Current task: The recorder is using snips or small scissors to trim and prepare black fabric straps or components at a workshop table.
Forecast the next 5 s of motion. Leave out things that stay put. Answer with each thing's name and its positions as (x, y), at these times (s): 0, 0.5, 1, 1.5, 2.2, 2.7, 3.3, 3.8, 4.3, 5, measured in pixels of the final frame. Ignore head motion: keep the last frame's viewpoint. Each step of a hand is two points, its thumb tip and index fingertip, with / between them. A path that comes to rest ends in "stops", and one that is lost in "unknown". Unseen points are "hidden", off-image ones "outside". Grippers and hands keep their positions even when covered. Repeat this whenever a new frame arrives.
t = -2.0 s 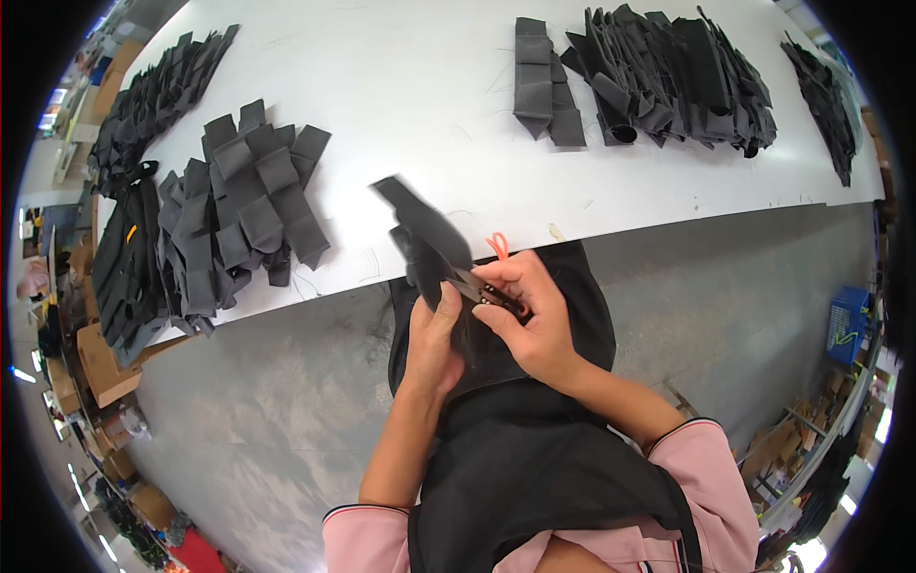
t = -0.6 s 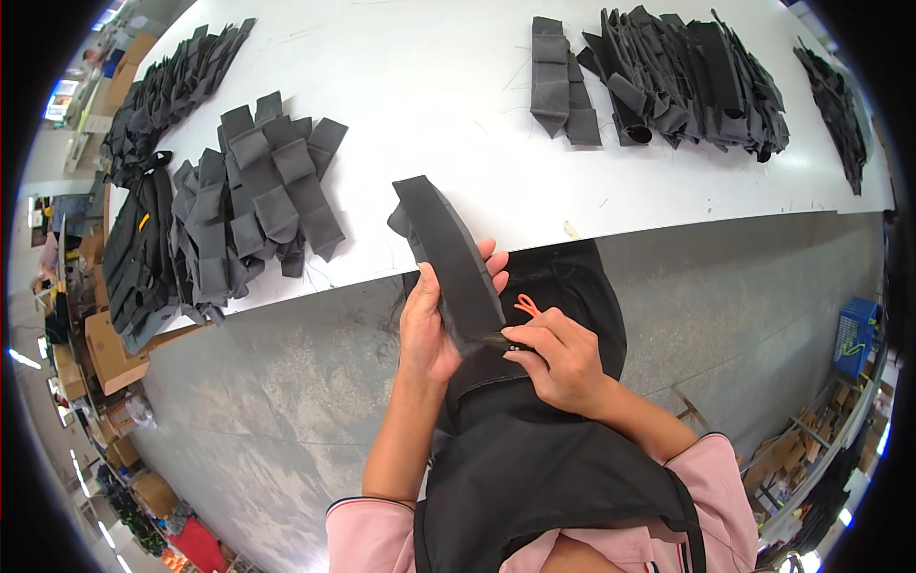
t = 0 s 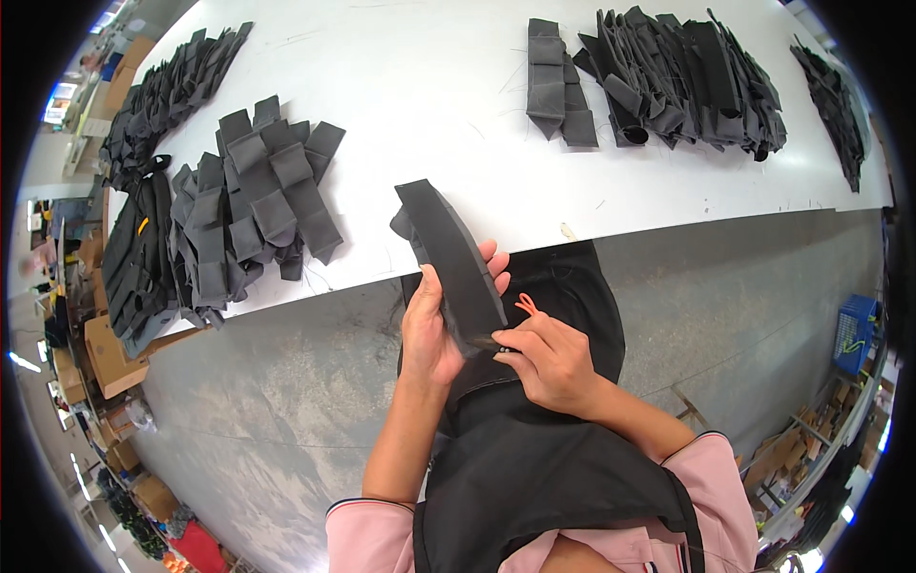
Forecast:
black fabric strap with loops: (452, 266) (443, 256) (455, 261) (457, 263) (459, 266) (451, 282) (461, 284) (453, 289) (458, 297) (470, 300)
thread snips with orange loop: (504, 348) (519, 314) (503, 310) (534, 310) (532, 306) (483, 326) (472, 336) (501, 333) (523, 322) (526, 288)
left hand: (421, 262)/(469, 242) (425, 269)/(463, 244) (441, 275)/(471, 254) (435, 272)/(461, 257) (438, 278)/(464, 266) (459, 286)/(477, 291) (457, 293)/(478, 291) (448, 284)/(471, 296) (442, 282)/(476, 285) (483, 303)/(489, 301)
right hand: (504, 354)/(502, 337) (519, 325)/(522, 303) (502, 320)/(503, 303) (529, 318)/(535, 298) (529, 312)/(534, 297) (483, 329)/(483, 311) (474, 341)/(470, 320) (483, 342)/(488, 314) (512, 330)/(513, 306) (526, 297)/(526, 275)

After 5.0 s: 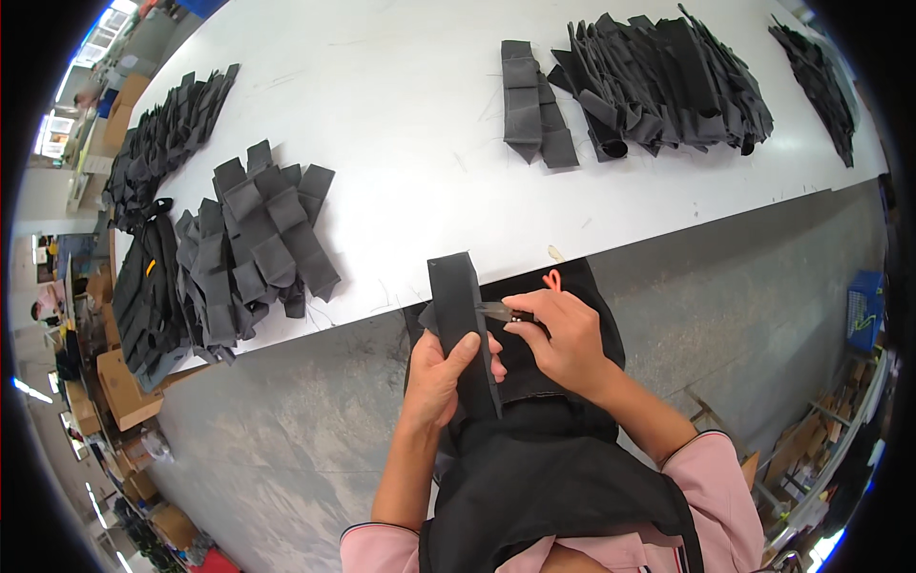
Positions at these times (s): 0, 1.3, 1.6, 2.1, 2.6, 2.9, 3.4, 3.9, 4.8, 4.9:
black fabric strap with loops: (462, 329) (482, 341) (507, 368) (492, 368) (488, 375) (489, 362) (481, 318) (486, 350) stops
thread snips with orange loop: (515, 314) (518, 305) (537, 289) (542, 290) (548, 287) (550, 293) (540, 293) (514, 261) (528, 326) (529, 328)
left hand: (474, 332)/(481, 329) (497, 350)/(490, 318) (496, 362)/(509, 292) (476, 316)/(507, 285) (477, 322)/(510, 294) (485, 329)/(500, 294) (502, 330)/(483, 286) (493, 330)/(501, 319) (500, 354)/(492, 337) (498, 362)/(491, 343)
right hand: (516, 323)/(514, 302) (514, 319)/(512, 292) (514, 320)/(508, 313) (550, 297)/(541, 273) (548, 297)/(541, 276) (547, 300)/(540, 279) (543, 301)/(536, 282) (490, 277)/(493, 266) (538, 332)/(527, 316) (538, 334)/(527, 318)

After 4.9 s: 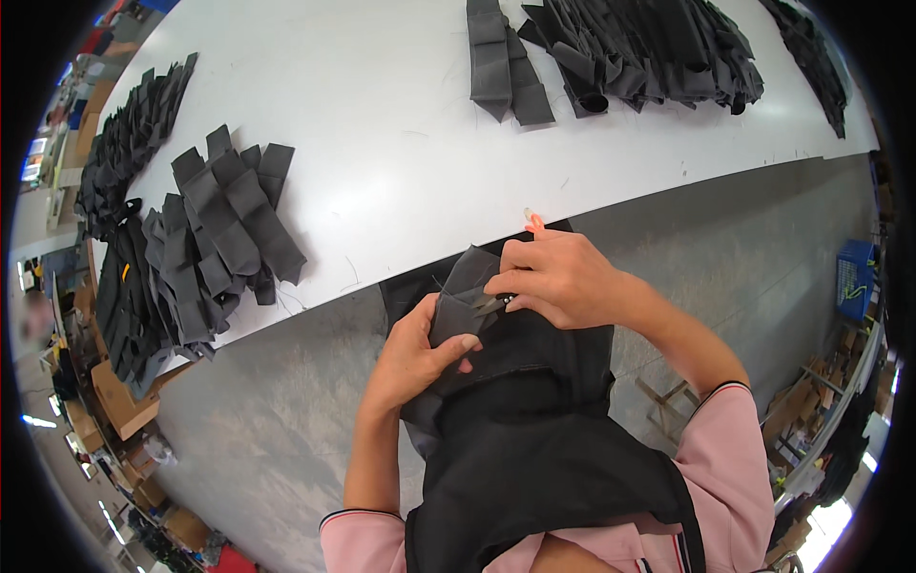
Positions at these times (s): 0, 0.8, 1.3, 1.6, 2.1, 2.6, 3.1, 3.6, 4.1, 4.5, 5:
black fabric strap with loops: (454, 327) (458, 315) (469, 312) (471, 309) (477, 312) (473, 306) (460, 303) (455, 294) (456, 298) (467, 317) (472, 322)
thread snips with orange loop: (505, 299) (501, 298) (486, 301) (489, 297) (494, 298) (508, 301) (514, 306) (502, 314) (508, 310) (490, 318) (488, 325)
left hand: (475, 337)/(467, 317) (476, 315)/(472, 296) (477, 308)/(478, 287) (479, 310)/(481, 289) (479, 315)/(484, 291) (478, 313)/(478, 285) (458, 308)/(459, 287) (455, 300)/(452, 269) (454, 301)/(463, 279) (471, 325)/(477, 312) (480, 335)/(480, 314)
right hand: (516, 305)/(502, 289) (505, 306)/(496, 284) (497, 305)/(485, 284) (499, 303)/(485, 281) (507, 306)/(493, 284) (486, 315)/(491, 293) (501, 319)/(500, 290) (512, 323)/(506, 300) (511, 319)/(505, 299) (499, 328)/(489, 307) (498, 333)/(488, 313)

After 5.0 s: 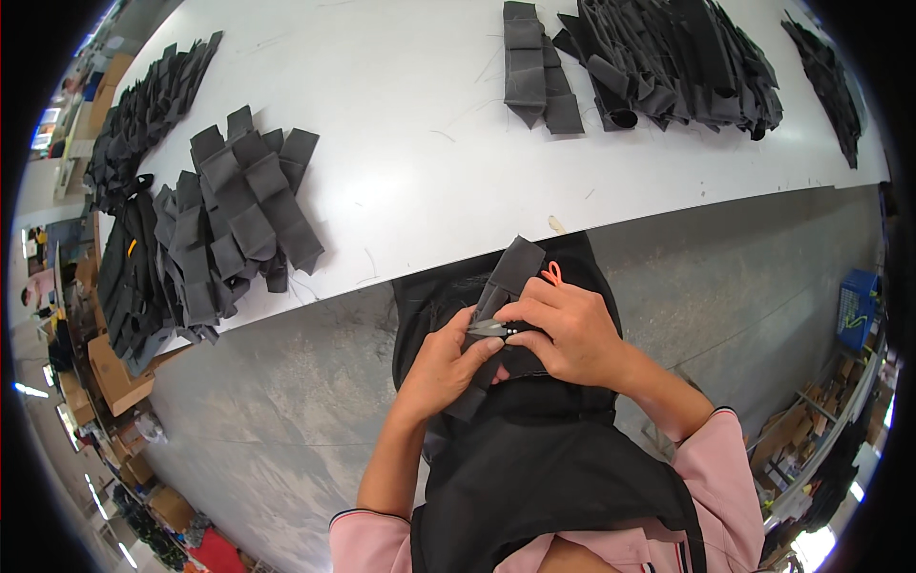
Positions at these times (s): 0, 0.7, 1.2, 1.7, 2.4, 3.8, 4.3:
black fabric strap with loops: (490, 324) (479, 316) (489, 319) (500, 319) (507, 320) (440, 251) (459, 256)
thread snips with orange loop: (508, 328) (548, 294) (543, 294) (530, 293) (531, 297) (525, 345) (518, 348)
left hand: (498, 337)/(497, 317) (485, 327)/(480, 285) (494, 331)/(490, 290) (506, 332)/(497, 286) (515, 335)/(503, 290) (434, 241)/(448, 238) (451, 245)/(465, 239)
right hand: (517, 337)/(510, 316) (551, 306)/(553, 283) (552, 305)/(548, 285) (538, 299)/(530, 276) (551, 304)/(533, 282) (531, 352)/(524, 332) (527, 354)/(515, 338)

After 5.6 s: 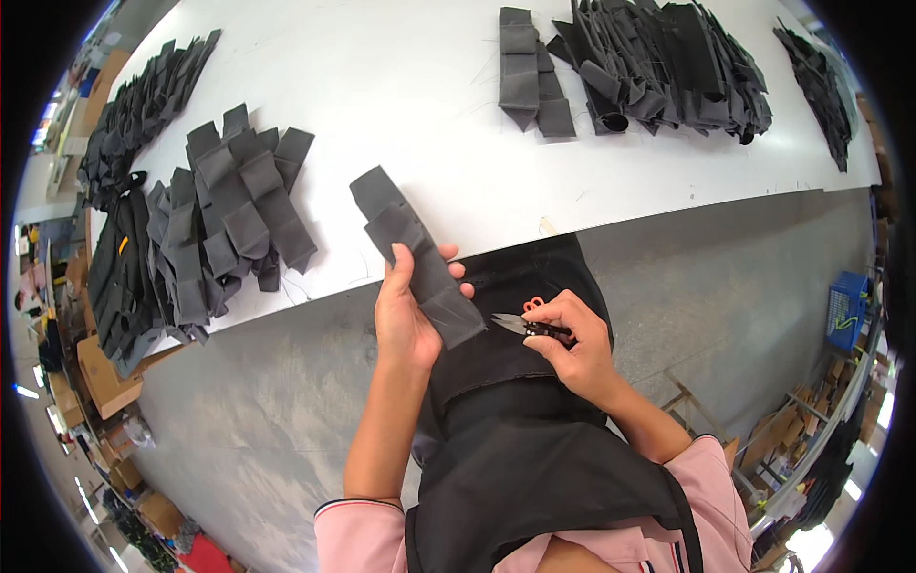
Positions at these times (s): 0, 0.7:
right hand: (532, 342)/(536, 323) (518, 348)/(511, 334)

